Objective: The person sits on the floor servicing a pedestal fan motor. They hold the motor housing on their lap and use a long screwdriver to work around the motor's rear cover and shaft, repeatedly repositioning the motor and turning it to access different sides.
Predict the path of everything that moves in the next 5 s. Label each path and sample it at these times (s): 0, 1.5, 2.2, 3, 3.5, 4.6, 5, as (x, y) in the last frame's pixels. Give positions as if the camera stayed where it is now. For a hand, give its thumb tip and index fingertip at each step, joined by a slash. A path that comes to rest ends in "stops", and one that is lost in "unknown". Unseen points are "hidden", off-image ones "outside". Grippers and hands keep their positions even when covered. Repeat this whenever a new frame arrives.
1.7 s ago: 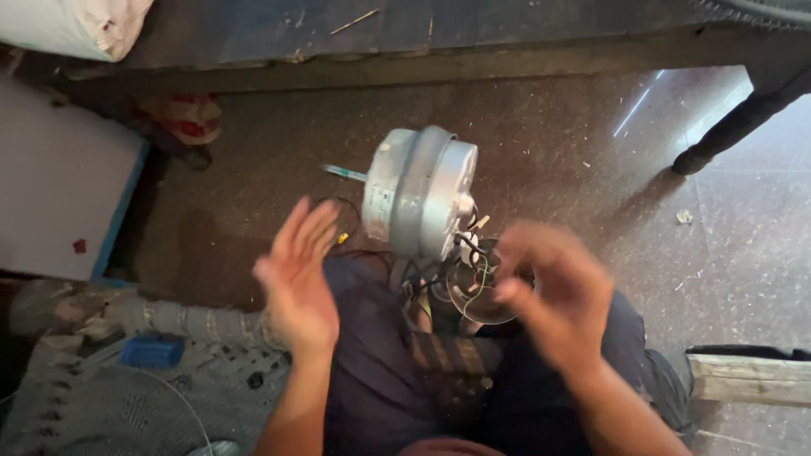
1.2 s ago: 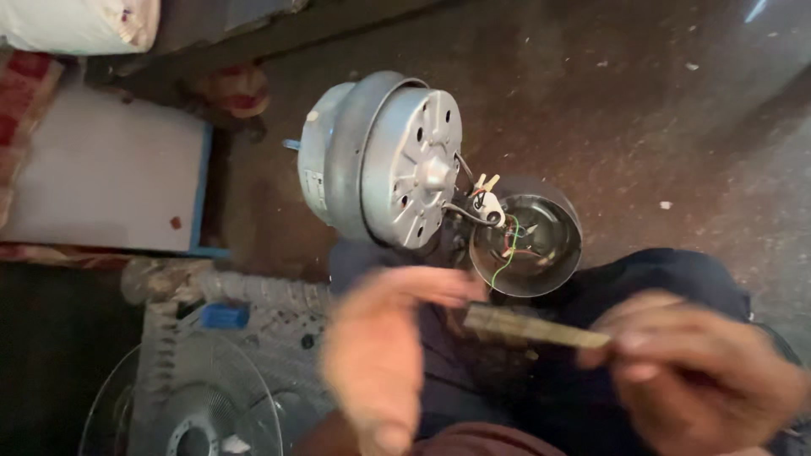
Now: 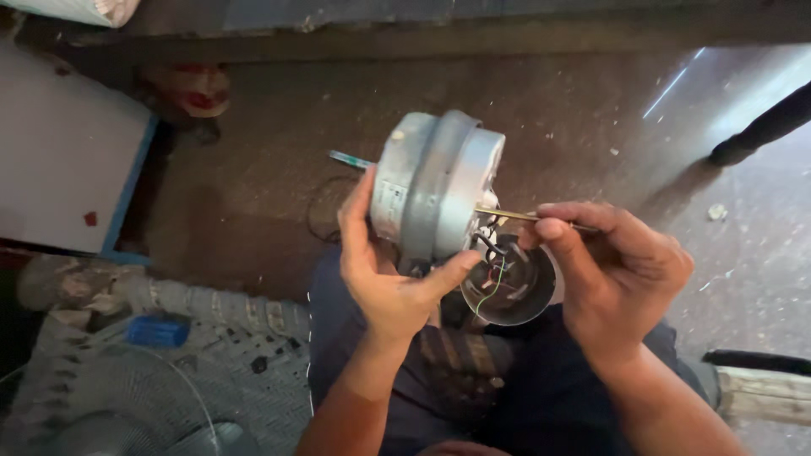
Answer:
long brass-coloured bolt: (522, 217) (545, 204) (528, 220) (599, 177) (563, 166) (523, 217) (544, 205)
left hand: (477, 254)/(375, 174) (494, 254)/(389, 162) (493, 245)/(382, 175) (478, 247)/(383, 162) (450, 239)/(381, 165) (480, 237)/(380, 180) (489, 227)/(386, 167)
right hand: (543, 213)/(546, 214) (571, 207)/(569, 208) (545, 231)/(542, 217) (599, 214)/(623, 201) (450, 269)/(554, 121) (550, 221)/(582, 229) (567, 211)/(588, 211)

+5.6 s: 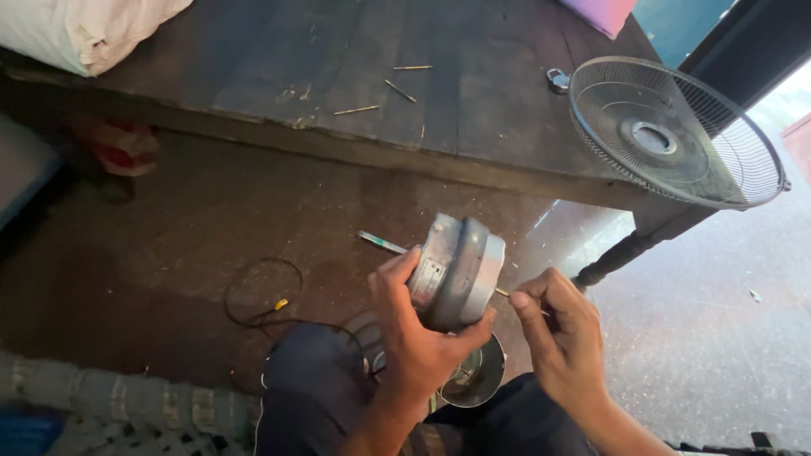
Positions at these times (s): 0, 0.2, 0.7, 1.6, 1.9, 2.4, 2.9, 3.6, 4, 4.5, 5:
silver pedestal fan motor: (457, 272) (457, 271) (456, 267) (459, 269) (457, 271) (441, 278) (435, 277) (436, 274) (439, 272) (443, 269) (448, 267)
long brass-coloured bolt: (504, 293) (507, 290) (515, 289) (519, 298) (566, 264) (522, 283) (485, 278) (517, 277) (490, 302) (496, 294) (488, 283)
left hand: (489, 308)/(417, 252) (495, 310)/(416, 249) (482, 313)/(418, 247) (474, 314)/(417, 250) (461, 325)/(407, 257) (436, 333)/(376, 266) (430, 334)/(362, 267) (456, 312)/(391, 255) (462, 309)/(399, 253) (471, 305)/(407, 248) (475, 303)/(412, 245)
right hand: (517, 294)/(526, 305) (521, 293)/(525, 299) (516, 296)/(520, 294) (541, 311)/(541, 325) (500, 357)/(548, 262) (443, 343)/(505, 283) (434, 345)/(490, 278) (501, 304)/(512, 300) (499, 312)/(499, 301) (505, 305)/(511, 289) (484, 290)/(494, 290)

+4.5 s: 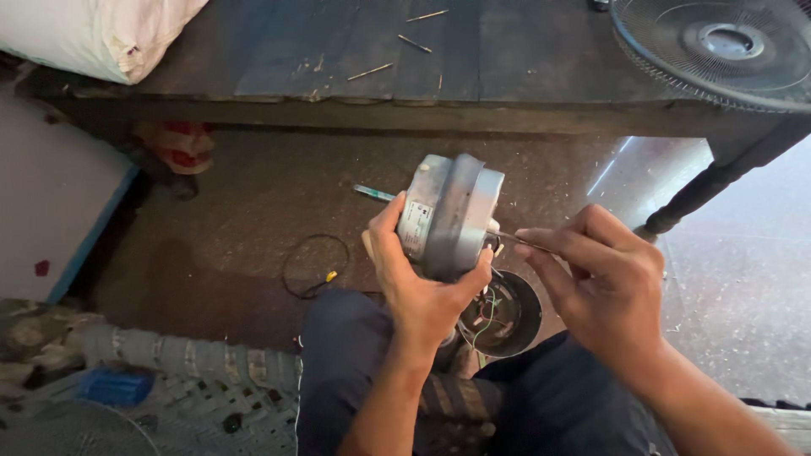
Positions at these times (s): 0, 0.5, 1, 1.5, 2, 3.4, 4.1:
silver pedestal fan motor: (450, 215) (454, 212) (458, 213) (462, 210) (461, 204) (479, 211) (492, 215)
long brass-coloured bolt: (509, 237) (503, 226) (528, 232) (540, 232) (563, 228) (561, 236) hidden
left hand: (486, 252)/(406, 196) (490, 250)/(409, 191) (498, 250)/(413, 191) (503, 253)/(413, 189) (501, 261)/(414, 188) (442, 238)/(456, 164) (464, 265)/(445, 178)
right hand: (522, 249)/(526, 229) (498, 234)/(511, 233) (545, 242)/(550, 235) (560, 243)/(562, 237) (584, 238)/(575, 244) (473, 284)/(539, 156) (493, 302)/(574, 167)

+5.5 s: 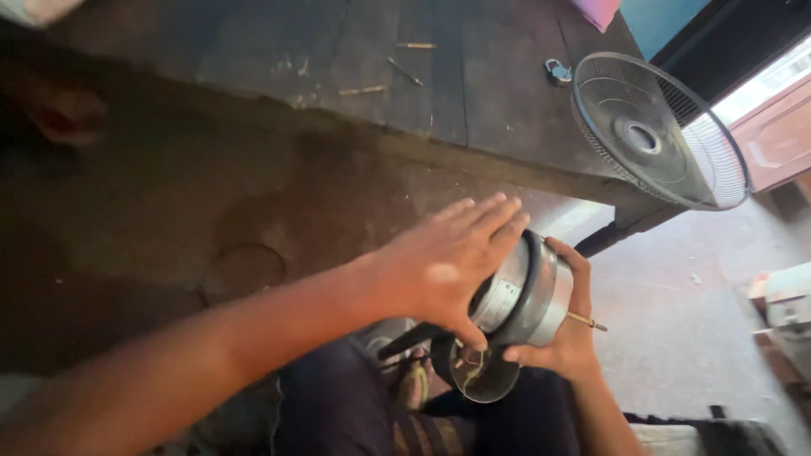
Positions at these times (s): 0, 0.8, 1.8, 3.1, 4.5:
silver pedestal fan motor: (523, 291) (519, 290) (519, 293) (511, 288) (490, 284)
long brass-coloured bolt: (585, 320) (584, 323) (584, 322) (575, 320) (553, 315)
left hand: (476, 343)/(523, 210) (473, 342)/(517, 231) (463, 348)/(528, 229) (454, 336)/(510, 232) (471, 325)/(455, 235)
right hand: (505, 354)/(557, 241) (502, 353)/(551, 244) (502, 350)/(553, 243) (496, 350)/(545, 243) (487, 347)/(534, 248)

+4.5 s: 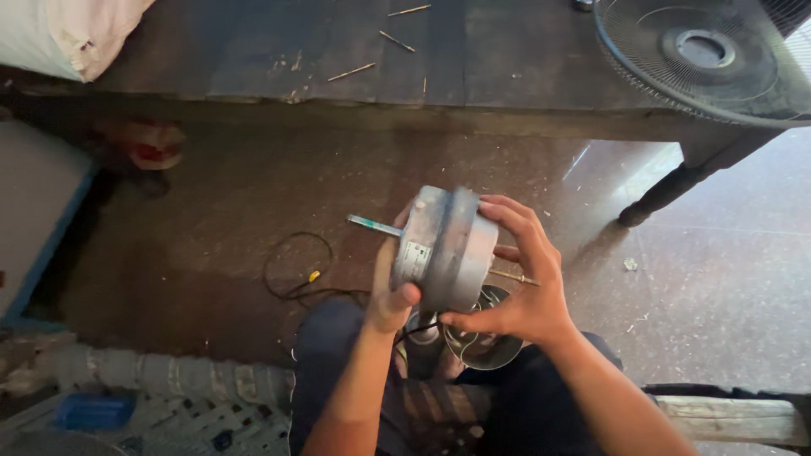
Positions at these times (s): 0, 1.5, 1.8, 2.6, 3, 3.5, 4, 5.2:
silver pedestal fan motor: (445, 248) (465, 247) (464, 251) (460, 251) (460, 253) (457, 252) (465, 238) (454, 240)
long brass-coloured bolt: (513, 276) (535, 278) (538, 283) (531, 286) (530, 288) (528, 286) hidden hidden
left hand: (410, 293)/(423, 201) (419, 289)/(438, 190) (418, 287)/(440, 193) (407, 288)/(428, 196) (408, 290)/(430, 195) (411, 293)/(434, 193) (445, 307)/(444, 191) (423, 290)/(424, 191)
right hand: (445, 314)/(485, 204) (479, 330)/(527, 197) (474, 321)/(512, 210) (471, 325)/(506, 214) (470, 325)/(500, 216) (466, 328)/(501, 211) (478, 304)/(472, 165) (452, 298)/(464, 183)

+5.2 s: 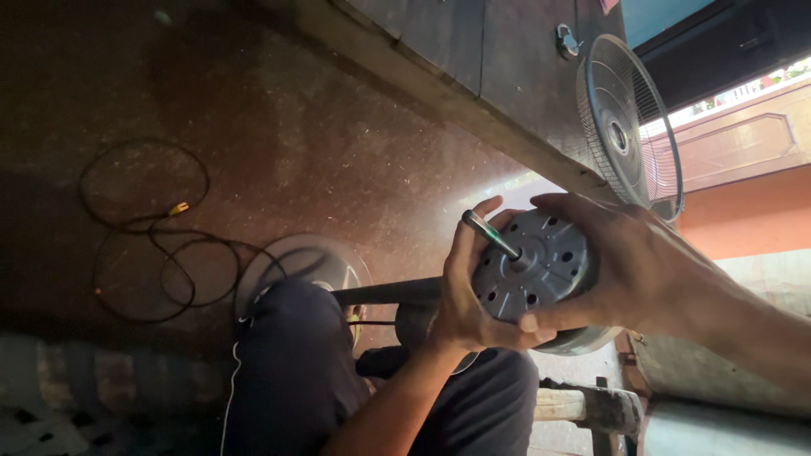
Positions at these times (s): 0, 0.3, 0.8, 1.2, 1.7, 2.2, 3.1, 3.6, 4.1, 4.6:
silver pedestal fan motor: (545, 272) (552, 276) (545, 274) (554, 273) (560, 283) (558, 285) (565, 284) (551, 281) (538, 280) (542, 284)
long brass-coloured bolt: hidden (634, 336) (639, 342) (623, 340) (611, 338) (584, 327) (602, 330) (612, 332) (589, 328) (585, 333)
left hand: (540, 330)/(500, 200) (559, 347)/(506, 205) (525, 326)/(521, 192) (535, 342)/(533, 207) (531, 326)/(527, 207) (538, 316)/(524, 205) (532, 335)/(537, 215) (533, 325)/(534, 205) (529, 311)/(508, 204) (534, 316)/(509, 206)
right hand: (532, 332)/(538, 207) (552, 329)/(532, 216) (531, 332)/(512, 219) (556, 341)/(542, 207) (612, 344)/(615, 304) (585, 336)/(587, 328) (619, 337)/(607, 327) (581, 354)/(592, 254) (564, 358)/(572, 247) (561, 360)/(572, 252)

